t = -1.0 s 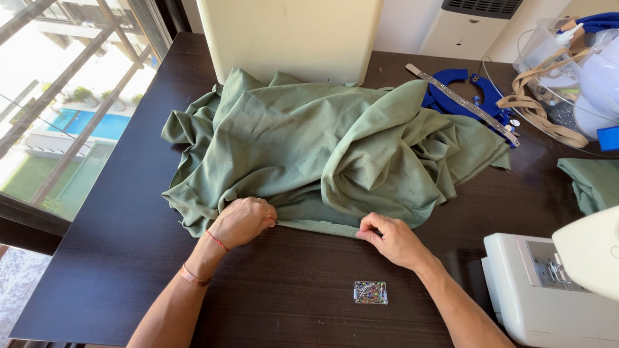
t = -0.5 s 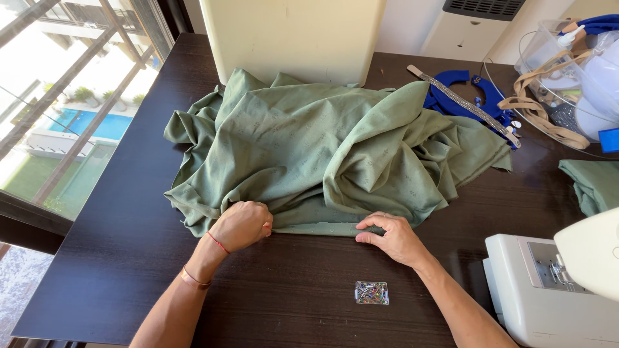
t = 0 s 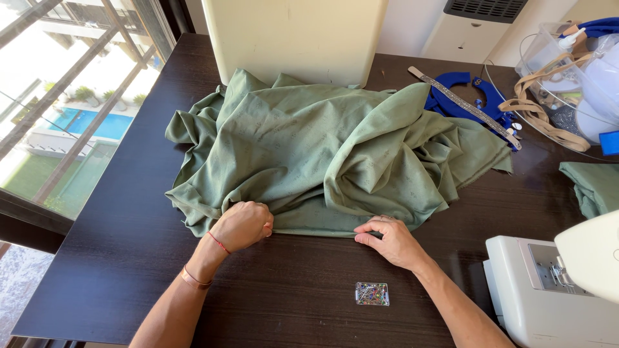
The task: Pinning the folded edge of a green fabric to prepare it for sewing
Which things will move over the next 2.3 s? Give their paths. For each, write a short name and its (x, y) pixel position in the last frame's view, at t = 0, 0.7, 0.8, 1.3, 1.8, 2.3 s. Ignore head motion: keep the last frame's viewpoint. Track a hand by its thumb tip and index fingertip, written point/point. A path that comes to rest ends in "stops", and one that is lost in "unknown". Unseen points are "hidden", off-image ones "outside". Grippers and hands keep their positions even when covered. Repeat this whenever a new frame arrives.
left hand: (269, 231)/(263, 231) (274, 227)/(266, 225) (270, 228)/(265, 219) (266, 230)/(265, 232) (266, 234)/(263, 237) (307, 232)/(309, 234)
right hand: (357, 237)/(357, 234) (357, 236)/(365, 240) stops

